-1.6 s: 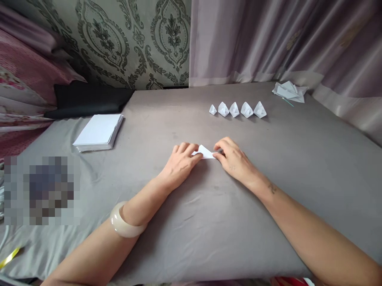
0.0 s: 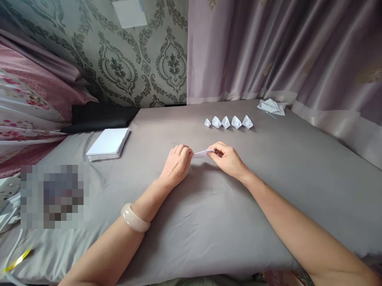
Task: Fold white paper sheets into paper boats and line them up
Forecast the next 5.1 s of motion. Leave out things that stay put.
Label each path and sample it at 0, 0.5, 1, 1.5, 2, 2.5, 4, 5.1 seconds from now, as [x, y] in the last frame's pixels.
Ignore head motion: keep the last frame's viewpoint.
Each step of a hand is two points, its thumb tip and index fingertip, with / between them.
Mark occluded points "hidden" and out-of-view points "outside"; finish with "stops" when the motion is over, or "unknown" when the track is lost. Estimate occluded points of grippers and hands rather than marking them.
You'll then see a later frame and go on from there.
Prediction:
white folded paper sheet: [202, 153] [208, 159] [205, 160] [202, 163] [201, 164] [201, 165] [206, 176] [211, 187]
left hand: [192, 154]/[193, 155] [206, 161]/[210, 164] [202, 159]/[200, 155] [197, 157]/[200, 158] [199, 157]/[198, 159] [198, 156]/[199, 158] [203, 169]/[201, 167] [206, 178]/[204, 173]
right hand: [209, 153]/[207, 154] [209, 155]/[215, 142] [207, 156]/[212, 154] [205, 159]/[207, 157] [205, 158]/[200, 154] [204, 159]/[200, 157] [204, 161]/[206, 172] [204, 175]/[210, 180]

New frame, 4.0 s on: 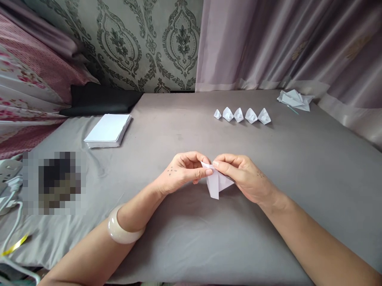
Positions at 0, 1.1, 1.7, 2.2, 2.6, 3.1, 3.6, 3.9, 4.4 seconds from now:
white folded paper sheet: [215, 180] [221, 195] [216, 180] [215, 173] [213, 173] [215, 177] [208, 179] [210, 180] [206, 179]
left hand: [213, 172]/[210, 168] [215, 183]/[213, 177] [210, 162]/[208, 163] [212, 161]/[212, 159] [211, 160]/[212, 160] [211, 158]/[210, 164] [208, 160]/[206, 165] [206, 159]/[206, 164] [206, 155]/[202, 162]
right hand: [214, 162]/[215, 175] [213, 180]/[220, 186] [214, 164]/[212, 170] [214, 159]/[211, 166] [213, 161]/[212, 165] [213, 159]/[211, 161] [215, 164]/[207, 164] [217, 166]/[206, 165] [213, 166]/[204, 165]

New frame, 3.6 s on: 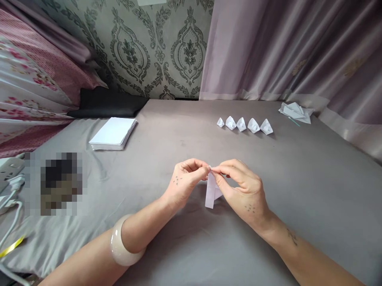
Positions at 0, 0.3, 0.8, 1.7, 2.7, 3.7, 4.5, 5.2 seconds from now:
white folded paper sheet: [212, 188] [213, 189] [209, 187] [216, 189] [228, 176] [215, 169] [214, 169] [207, 168]
left hand: [211, 169]/[210, 173] [210, 167]/[210, 172] [210, 163]/[205, 170] [215, 170]/[211, 172] [208, 176]/[221, 172] [212, 164]/[212, 162] [211, 164]/[214, 162] [205, 163]/[204, 168]
right hand: [219, 172]/[211, 173] [220, 175]/[210, 173] [216, 175]/[207, 173] [211, 171]/[211, 175] [217, 171]/[222, 173] [223, 167]/[220, 171] [220, 171]/[212, 161] [219, 175]/[208, 170]

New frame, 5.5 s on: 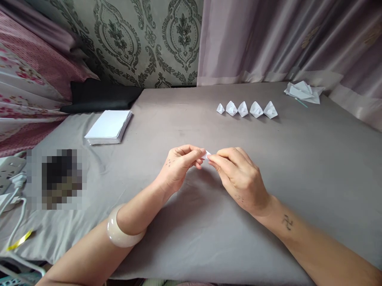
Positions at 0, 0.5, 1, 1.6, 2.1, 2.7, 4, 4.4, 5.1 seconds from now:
white folded paper sheet: [207, 156] [210, 158] [220, 162] [218, 166] [218, 169] [221, 170] [214, 172] [214, 177] [218, 163]
left hand: [206, 151]/[205, 158] [211, 153]/[208, 161] [215, 157]/[218, 152] [214, 153]/[216, 153] [214, 156]/[217, 156] [214, 153]/[215, 156] [211, 152]/[208, 159] [210, 154]/[207, 161] [216, 156]/[217, 159]
right hand: [217, 162]/[209, 160] [217, 160]/[210, 164] [221, 154]/[217, 159] [221, 157]/[215, 158] [221, 157]/[214, 164] [216, 154]/[215, 155] [218, 156]/[210, 155] [208, 157]/[206, 161] [219, 146]/[219, 154]

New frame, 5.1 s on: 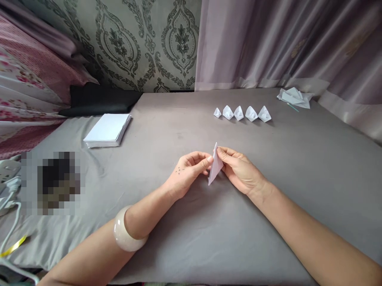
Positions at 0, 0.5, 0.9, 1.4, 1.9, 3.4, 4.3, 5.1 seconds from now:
white folded paper sheet: [215, 164] [216, 165] [207, 159] [206, 158] [205, 163] [205, 160] [210, 162] [208, 160]
left hand: [214, 157]/[215, 161] [215, 159]/[217, 164] [209, 160]/[205, 162] [203, 161]/[202, 154] [203, 163]/[203, 148] [205, 152]/[201, 145] [209, 155]/[207, 163] [202, 158]/[205, 160]
right hand: [216, 148]/[216, 156] [218, 148]/[217, 157] [207, 163]/[206, 146] [214, 159]/[208, 161] [218, 162]/[207, 151] [214, 156]/[206, 152] [208, 159]/[205, 162] [214, 160]/[213, 156]

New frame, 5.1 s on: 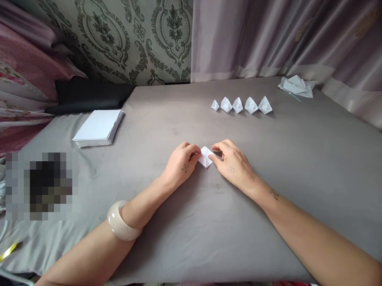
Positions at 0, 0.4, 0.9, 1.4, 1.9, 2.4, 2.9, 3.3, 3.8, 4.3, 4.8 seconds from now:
left hand: [199, 155]/[202, 156] [197, 165]/[205, 167] [203, 164]/[201, 165] [199, 161]/[200, 163] [197, 155]/[199, 159] [197, 154]/[196, 157] [197, 153]/[195, 157] [195, 153]/[192, 158] [195, 154]/[205, 155] [190, 162]/[196, 165] [199, 157]/[196, 156]
right hand: [212, 156]/[211, 152] [216, 162]/[202, 160] [219, 164]/[209, 161] [212, 161]/[208, 163] [213, 156]/[212, 161] [214, 152]/[213, 160] [213, 151]/[215, 160] [213, 153]/[216, 160] [217, 154]/[215, 153] [221, 163]/[207, 156] [213, 157]/[216, 162]

